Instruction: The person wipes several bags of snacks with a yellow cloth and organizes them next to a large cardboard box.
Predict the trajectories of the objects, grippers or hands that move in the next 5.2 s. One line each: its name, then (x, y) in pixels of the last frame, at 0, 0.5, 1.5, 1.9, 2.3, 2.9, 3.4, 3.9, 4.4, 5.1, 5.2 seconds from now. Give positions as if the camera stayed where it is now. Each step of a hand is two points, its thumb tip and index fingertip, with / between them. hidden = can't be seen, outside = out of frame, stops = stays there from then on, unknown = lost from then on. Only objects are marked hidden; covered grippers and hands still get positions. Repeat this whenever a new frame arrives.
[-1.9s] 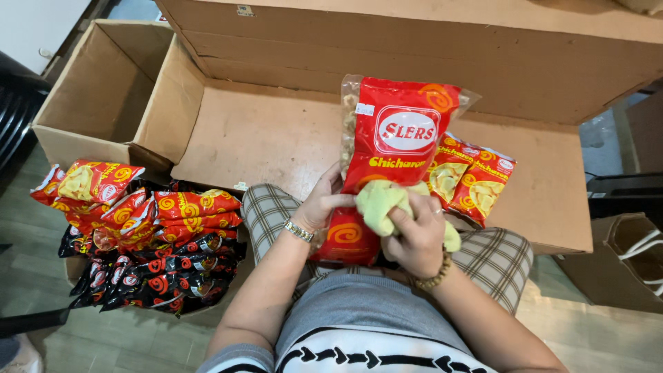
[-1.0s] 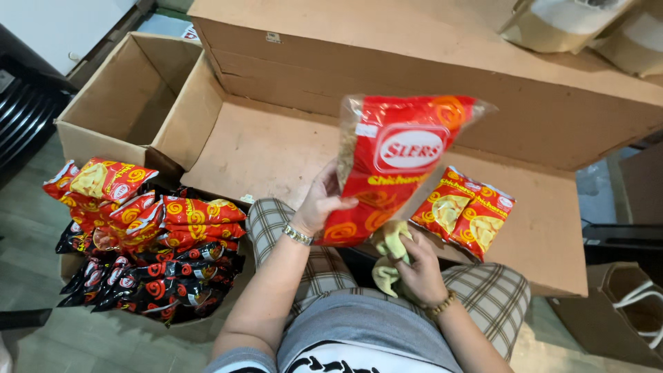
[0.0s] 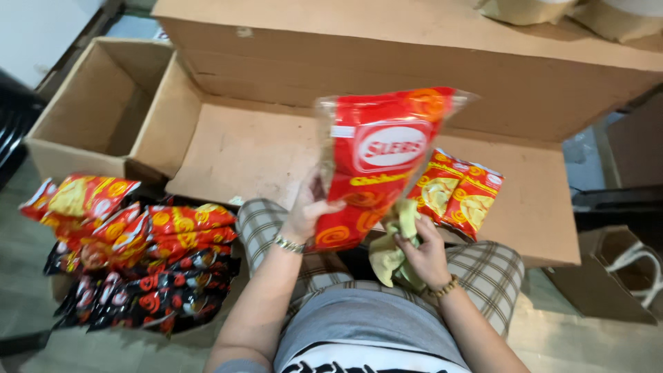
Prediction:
large red Slers chicharon bag: (378, 169) (346, 168) (386, 183) (394, 188) (397, 189) (384, 177) (381, 179) (372, 183) (369, 175) (338, 183) (339, 181)
yellow cloth: (396, 243) (419, 212) (400, 236) (409, 239) (410, 240) (418, 208) (433, 191) (442, 183) (415, 232) (390, 241) (390, 244)
left hand: (353, 210)/(341, 176) (334, 205)/(326, 176) (372, 224)/(358, 181) (376, 230)/(365, 179) (372, 230)/(366, 181) (369, 223)/(358, 175) (366, 219)/(358, 172) (354, 219)/(349, 178) (348, 205)/(346, 171) (337, 212)/(326, 193) (337, 207)/(326, 188)
right hand: (396, 242)/(401, 225) (413, 213)/(428, 195) (387, 242)/(405, 225) (391, 246)/(415, 229) (399, 245)/(435, 230) (407, 215)/(432, 199) (417, 199)/(449, 180) (427, 182)/(448, 168) (392, 247)/(386, 202) (365, 261)/(361, 227) (364, 270)/(358, 237)

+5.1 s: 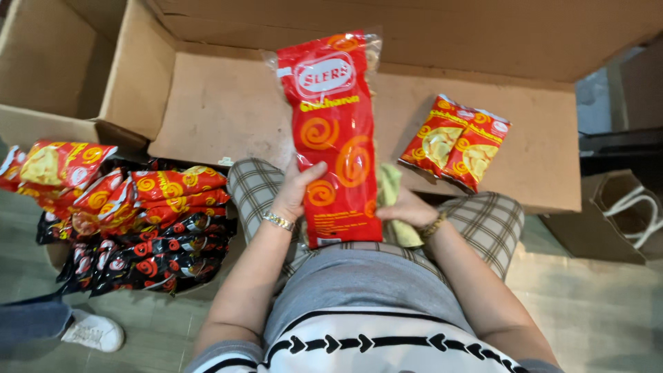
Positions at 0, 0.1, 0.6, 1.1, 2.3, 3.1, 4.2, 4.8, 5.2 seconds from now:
large red Slers chicharon bag: (334, 138) (337, 135) (360, 152) (380, 139) (363, 114) (387, 101) stops
yellow cloth: (392, 199) (391, 202) (417, 194) (425, 192) (383, 153) (411, 174) (440, 203) (430, 201) (426, 197)
bunch of small red chicharon bags: (179, 195) (179, 195) (179, 195) (179, 195) (179, 195) (179, 195) (188, 187) (198, 186) (255, 182)
left hand: (334, 170)/(321, 149) (334, 165)/(321, 143) (353, 147)/(347, 136) (381, 146)/(364, 123) (365, 178)/(359, 171) (358, 156)/(350, 140) (156, 185)/(139, 192) (218, 109)/(211, 112) unknown
right hand: (365, 220)/(360, 185) (364, 230)/(357, 196) (390, 194)/(396, 177) (412, 168)/(422, 163) (368, 168)/(375, 140) (404, 168)/(416, 152) (455, 185)/(465, 179) (441, 185)/(458, 179) (434, 185)/(450, 179)

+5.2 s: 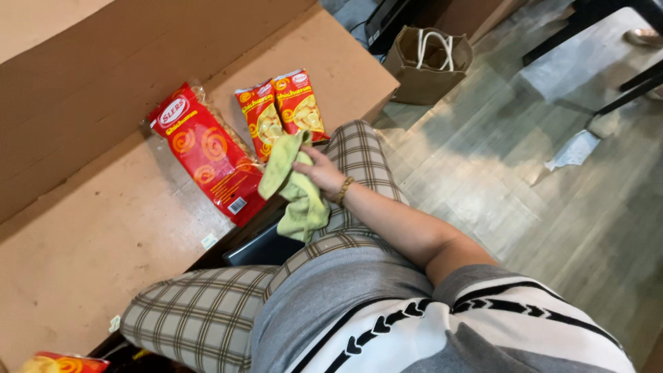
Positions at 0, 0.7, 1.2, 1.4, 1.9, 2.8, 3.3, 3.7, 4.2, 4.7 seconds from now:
yellow cloth: (293, 184) (317, 194) (334, 201) (317, 213) (271, 151) (228, 244) (227, 211) (239, 241) (301, 137) (284, 180)
bunch of small red chicharon bags: (145, 319) (237, 203) (281, 193) (252, 208) (220, 200) (224, 201) (254, 217) (253, 193) (261, 198) (252, 202)
right hand: (287, 173)/(297, 154) (287, 180)/(269, 204) (303, 176)/(277, 168) (286, 218)/(266, 197) (285, 186)/(277, 150) (259, 271)/(245, 261) (248, 236)/(234, 225) (260, 266)/(245, 260) (316, 134)/(313, 114) (278, 191)/(275, 168)

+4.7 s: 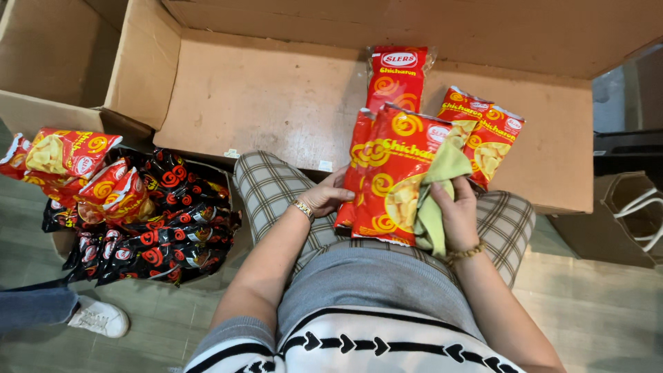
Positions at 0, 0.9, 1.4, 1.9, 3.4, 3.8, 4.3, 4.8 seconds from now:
yellow cloth: (440, 186) (382, 203) (375, 179) (371, 174) (400, 163) (397, 169) (417, 136) (430, 192)
bunch of small red chicharon bags: (392, 176) (377, 165) (371, 160) (372, 164) (376, 181) (380, 179) (376, 182) (381, 175)
left hand: (362, 204)/(367, 168) (361, 189)/(362, 165) (360, 188)/(362, 165) (362, 194)/(361, 169) stops
right hand: (429, 189)/(443, 172) (375, 246)/(379, 233) (376, 212)/(378, 202) (367, 207)/(371, 197) (397, 192)/(401, 183) (398, 191)/(397, 180) (408, 157)/(421, 152) (412, 194)/(419, 186)

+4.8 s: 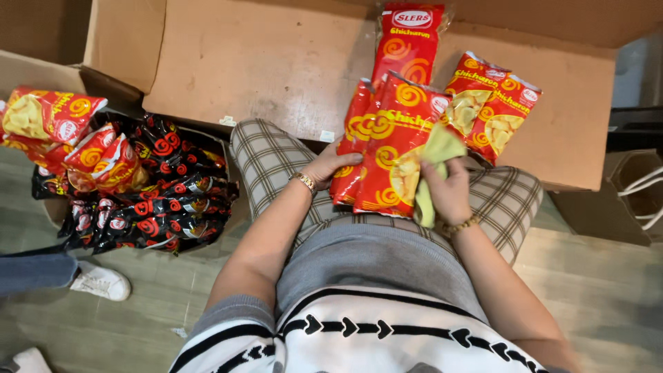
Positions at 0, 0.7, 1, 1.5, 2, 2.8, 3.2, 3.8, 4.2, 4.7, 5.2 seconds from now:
yellow cloth: (437, 166) (398, 167) (367, 165) (425, 152) (375, 169) (462, 99) (443, 188) (460, 184) (432, 167) (393, 162) (419, 146)
bunch of small red chicharon bags: (386, 147) (375, 139) (375, 136) (354, 129) (357, 114) (368, 122) (392, 124) (411, 126) (378, 127) (381, 117) (378, 129)
left hand: (370, 166)/(368, 142) (341, 137)/(359, 135) (333, 170)/(346, 137) (319, 156)/(335, 138) (320, 138)/(350, 141) (333, 152)/(364, 148) (349, 144)/(374, 144) (338, 121)/(356, 107) (354, 150)/(362, 109) (356, 139)/(381, 137) (359, 137)/(381, 138)
right hand: (418, 168)/(426, 159) (378, 193)/(387, 182) (361, 197)/(361, 187) (416, 174)/(423, 162) (366, 202)/(369, 190) (437, 124)/(454, 110) (431, 134)/(423, 128) (467, 146)/(466, 120) (432, 172)/(444, 137) (374, 191)/(381, 171) (401, 170)/(411, 160)

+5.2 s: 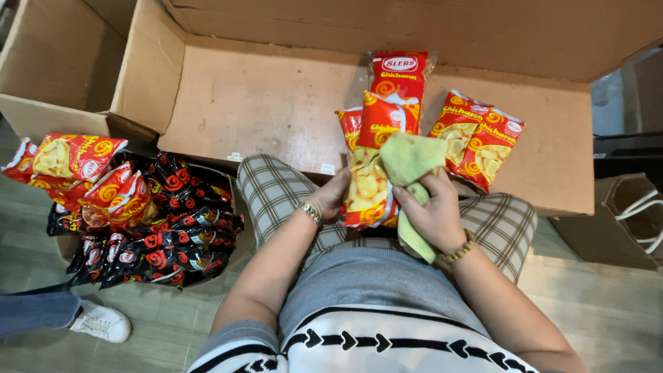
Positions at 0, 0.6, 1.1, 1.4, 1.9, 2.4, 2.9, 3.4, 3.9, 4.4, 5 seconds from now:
yellow cloth: (412, 174) (460, 171) (446, 138) (465, 126) (428, 179) (406, 182) (440, 143) (445, 184) (442, 170) (396, 188) (409, 164)
bunch of small red chicharon bags: (375, 161) (378, 173) (385, 180) (386, 180) (370, 157) (370, 173) (371, 179) (389, 165) (385, 159) (373, 166) (373, 177)
left hand: (357, 169)/(378, 169) (361, 168)/(373, 168) (375, 181)/(386, 174) (371, 184)/(386, 179) (364, 142)/(394, 154) (352, 187)/(367, 162) (352, 189)/(374, 170) (359, 168)/(376, 157) (332, 154)/(362, 150) (353, 177)/(363, 165) (353, 185)/(364, 168)
right hand: (398, 197)/(406, 188) (454, 194)/(454, 183) (432, 160)/(437, 146) (449, 149)/(454, 140) (414, 193)/(421, 182) (389, 202)/(394, 201) (426, 163)/(431, 151) (440, 159)/(443, 150) (437, 165)/(448, 157) (374, 205)/(389, 197) (395, 186)/(399, 173)

